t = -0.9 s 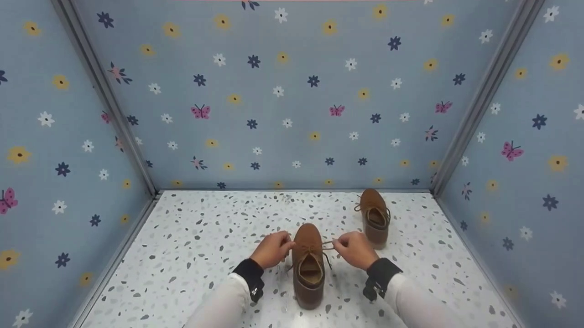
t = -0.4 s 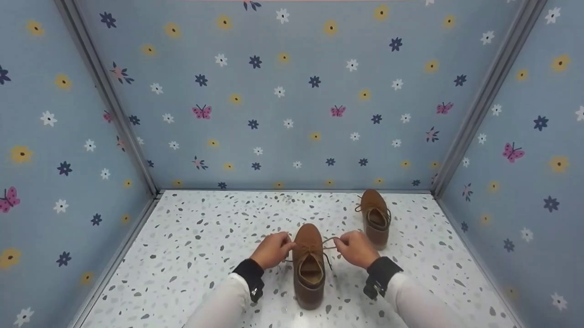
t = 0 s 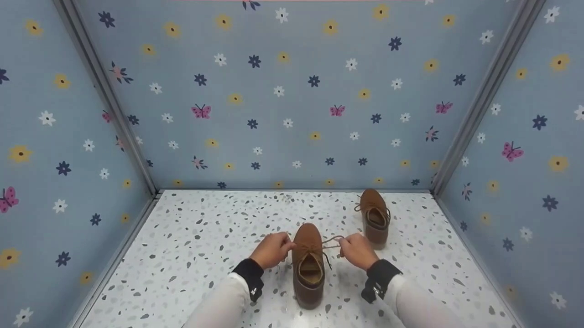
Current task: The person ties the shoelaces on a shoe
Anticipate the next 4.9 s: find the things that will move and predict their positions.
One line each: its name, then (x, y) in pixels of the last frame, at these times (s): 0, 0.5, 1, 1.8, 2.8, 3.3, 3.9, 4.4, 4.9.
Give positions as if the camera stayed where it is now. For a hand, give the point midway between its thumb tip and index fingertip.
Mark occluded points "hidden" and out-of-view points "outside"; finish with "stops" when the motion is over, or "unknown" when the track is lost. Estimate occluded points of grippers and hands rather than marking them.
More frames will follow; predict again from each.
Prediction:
left hand: (286, 243) (277, 243) (271, 244) (271, 247) (283, 248) (290, 264) (294, 273) stops
right hand: (334, 242) (342, 246) (345, 244) (344, 248) (336, 244) (321, 260) (333, 260) (328, 253) (320, 258)

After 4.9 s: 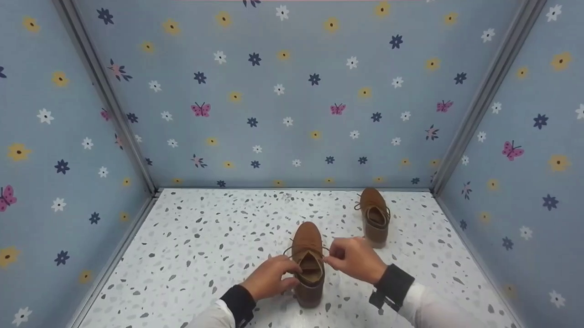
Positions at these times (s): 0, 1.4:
brown suede shoe: (308, 264) (328, 231)
brown shoelace: (311, 249) (329, 220)
left hand: (294, 273) (314, 243)

